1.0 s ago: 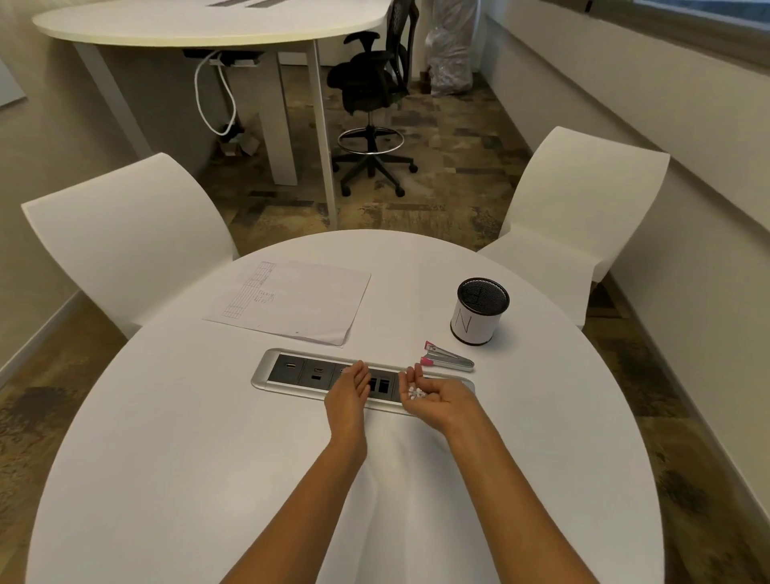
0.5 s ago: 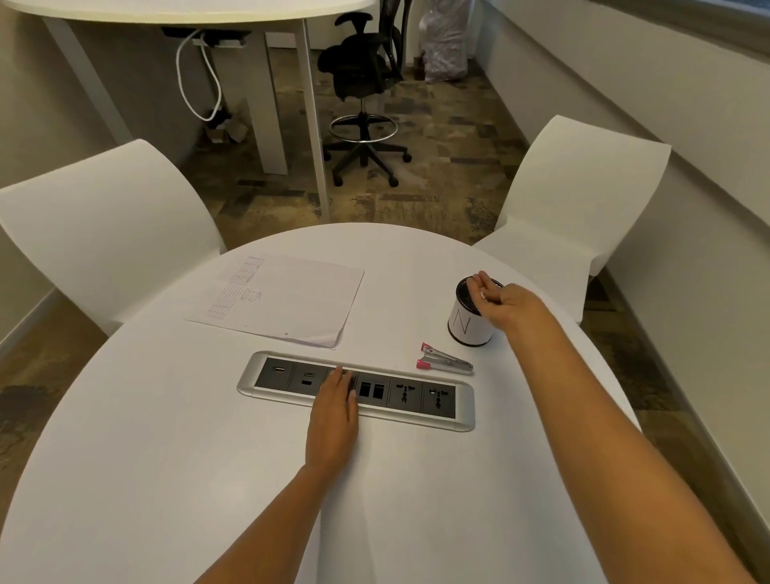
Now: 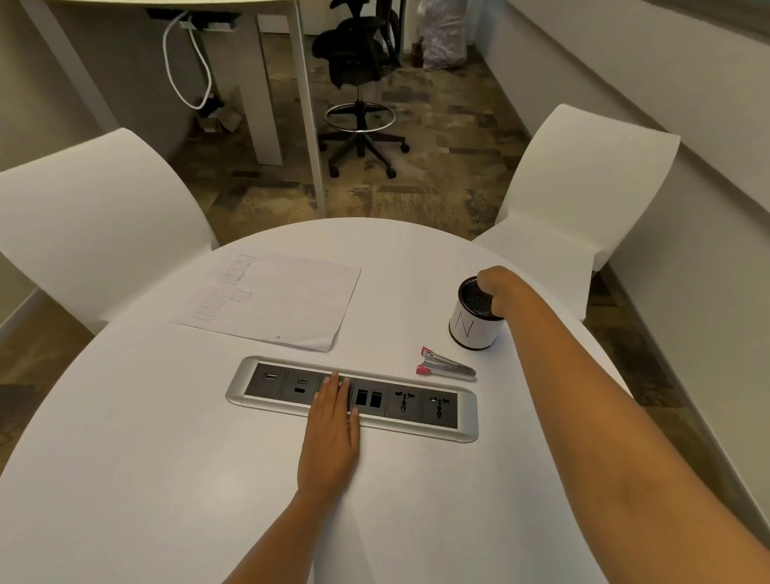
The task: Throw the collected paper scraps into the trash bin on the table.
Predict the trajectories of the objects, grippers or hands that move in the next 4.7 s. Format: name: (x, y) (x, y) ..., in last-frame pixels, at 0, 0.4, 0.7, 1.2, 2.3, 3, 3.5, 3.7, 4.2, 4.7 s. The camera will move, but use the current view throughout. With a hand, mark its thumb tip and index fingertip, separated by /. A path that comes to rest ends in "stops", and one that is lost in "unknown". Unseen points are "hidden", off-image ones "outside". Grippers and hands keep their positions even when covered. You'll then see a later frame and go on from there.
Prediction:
right hand: (480, 282)/(483, 285) (451, 364)/(442, 366) (427, 446)/(429, 444) (445, 448)/(430, 460) (434, 440)/(427, 439) (490, 286)/(486, 287) (426, 322)/(422, 322) (397, 369)/(397, 366) (400, 361)/(394, 362) (439, 307)/(443, 305)

